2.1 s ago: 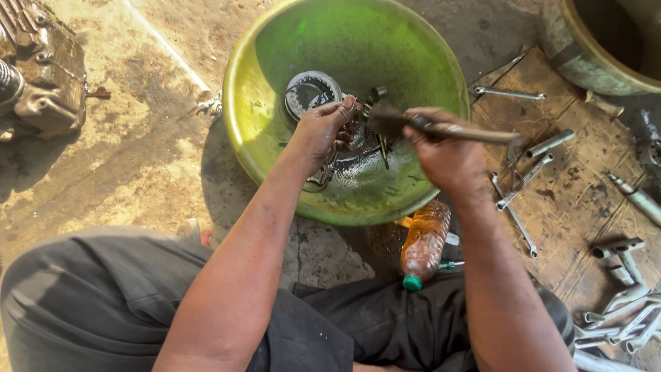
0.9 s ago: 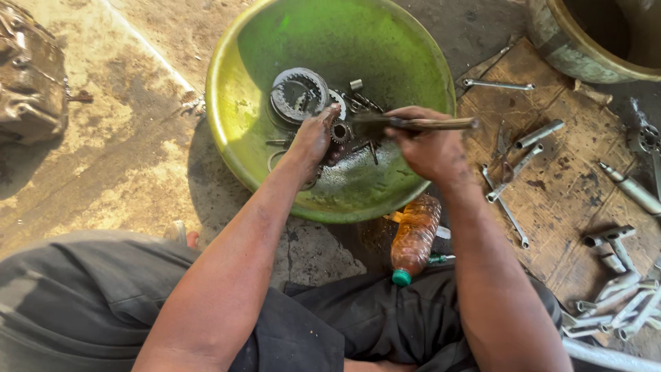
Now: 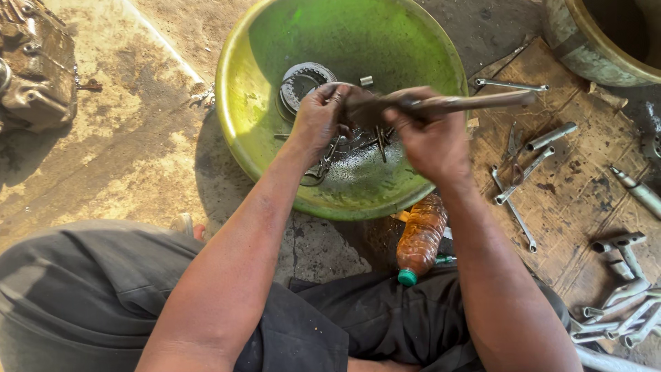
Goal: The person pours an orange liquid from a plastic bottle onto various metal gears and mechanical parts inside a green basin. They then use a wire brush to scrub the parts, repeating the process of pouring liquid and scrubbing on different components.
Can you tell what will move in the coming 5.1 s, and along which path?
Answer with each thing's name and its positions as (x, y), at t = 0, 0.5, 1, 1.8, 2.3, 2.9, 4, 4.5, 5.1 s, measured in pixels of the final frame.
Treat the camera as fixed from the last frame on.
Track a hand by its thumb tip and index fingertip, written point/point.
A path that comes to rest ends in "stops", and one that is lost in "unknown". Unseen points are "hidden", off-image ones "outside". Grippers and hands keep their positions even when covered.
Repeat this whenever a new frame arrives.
small dark metal gear: (354, 119) (356, 115) (355, 119) (358, 122) (358, 122) (358, 121) (345, 92) (358, 107) (349, 109)
dark long-handled cleaning brush: (432, 105) (402, 142) (431, 121) (434, 127) (430, 118) (391, 119) (371, 139) (434, 112) (416, 111)
left hand: (344, 86)/(355, 92) (358, 92)/(362, 108) (361, 91)/(364, 107) (368, 101)/(364, 118) (369, 109)/(371, 103) (366, 102)/(368, 106) (335, 72)/(342, 75) (354, 77)/(357, 102) (346, 82)/(349, 102)
right hand: (390, 114)/(395, 105) (375, 131)/(377, 117) (391, 118)/(396, 112) (378, 130)/(389, 119) (385, 117)/(380, 117) (372, 122)/(374, 109) (367, 145)/(358, 133) (399, 111)/(403, 98) (381, 119)/(383, 108)

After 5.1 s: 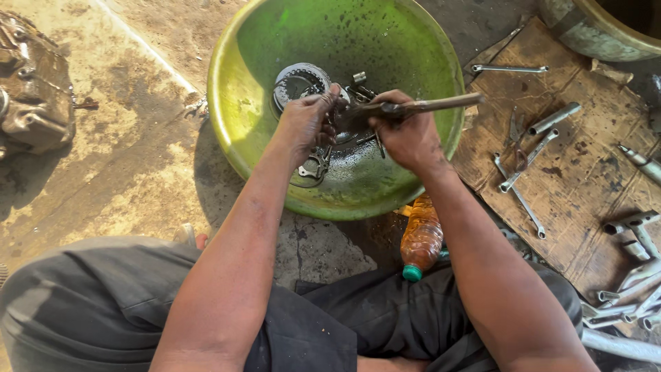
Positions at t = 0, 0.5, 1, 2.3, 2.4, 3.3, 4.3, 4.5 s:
small dark metal gear: (340, 112) (329, 95) (352, 113) (357, 126) (355, 126) (343, 121) (338, 118) (340, 125)
dark long-handled cleaning brush: (407, 109) (406, 109) (420, 121) (415, 130) (426, 122) (430, 134) (419, 138) (397, 139)
left hand: (335, 85)/(340, 105) (320, 76)/(325, 89) (355, 111)/(360, 96) (357, 133)/(365, 119) (356, 124)/(362, 124) (341, 89)/(346, 123) (336, 95)/(344, 114) (340, 99)/(349, 116)
right hand: (373, 119)/(374, 108) (375, 130)/(372, 116) (380, 117)/(385, 98) (369, 130)/(373, 126) (369, 129)/(375, 122) (384, 117)/(383, 105) (385, 124)/(370, 117) (373, 126)/(359, 118)

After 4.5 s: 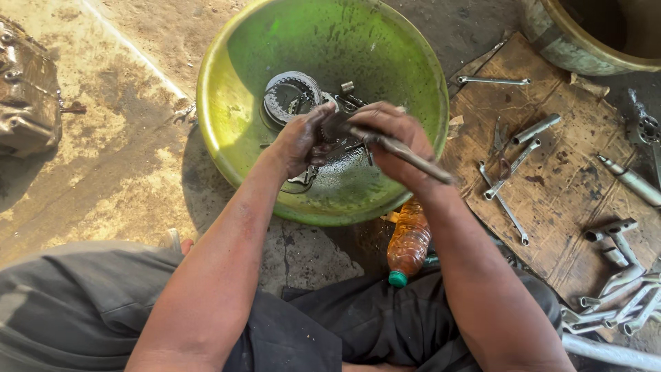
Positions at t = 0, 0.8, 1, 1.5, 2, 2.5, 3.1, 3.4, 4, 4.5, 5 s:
small dark metal gear: (330, 128) (336, 126) (336, 134) (337, 122) (349, 124) (370, 138) (382, 147) (387, 151) (390, 149) (390, 147) (382, 144)
dark long-handled cleaning brush: (386, 143) (401, 125) (431, 102) (394, 84) stops
green-capped plastic bottle of orange liquid: (410, 238) (410, 238) (410, 238) (406, 236) (458, 173) (497, 106) (464, 95) (452, 95) (448, 87) (453, 83) (455, 81)
left hand: (331, 103)/(339, 120) (332, 100)/(342, 126) (334, 103)/(343, 128) (356, 123)/(351, 124) (362, 128)/(362, 128) (385, 144)/(386, 145) (405, 149)/(402, 160) (396, 140)/(394, 153) (389, 134)/(396, 150) (392, 140)/(402, 151) (380, 119)/(391, 145)
right hand: (363, 130)/(349, 122) (368, 127)/(373, 110) (396, 130)/(421, 114) (404, 214)/(419, 220) (475, 157)/(450, 160) (518, 89)/(501, 93) (476, 78)/(467, 81) (468, 77)/(455, 79) (461, 74)/(455, 74) (468, 71)/(466, 68) (468, 70)/(471, 67)

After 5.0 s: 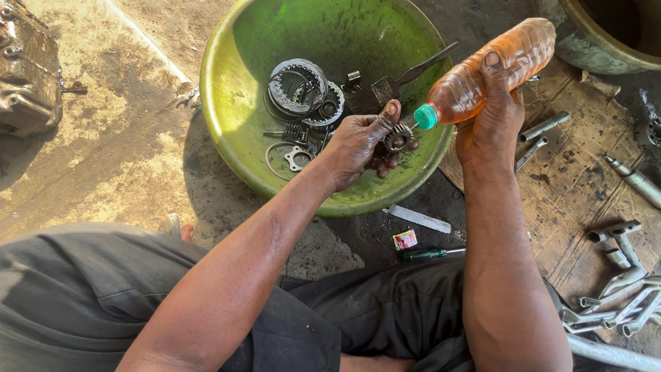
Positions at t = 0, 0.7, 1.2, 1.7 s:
left hand: (398, 111)/(406, 139) (401, 129)/(404, 140) (406, 138)/(406, 137) (400, 137)/(403, 134)

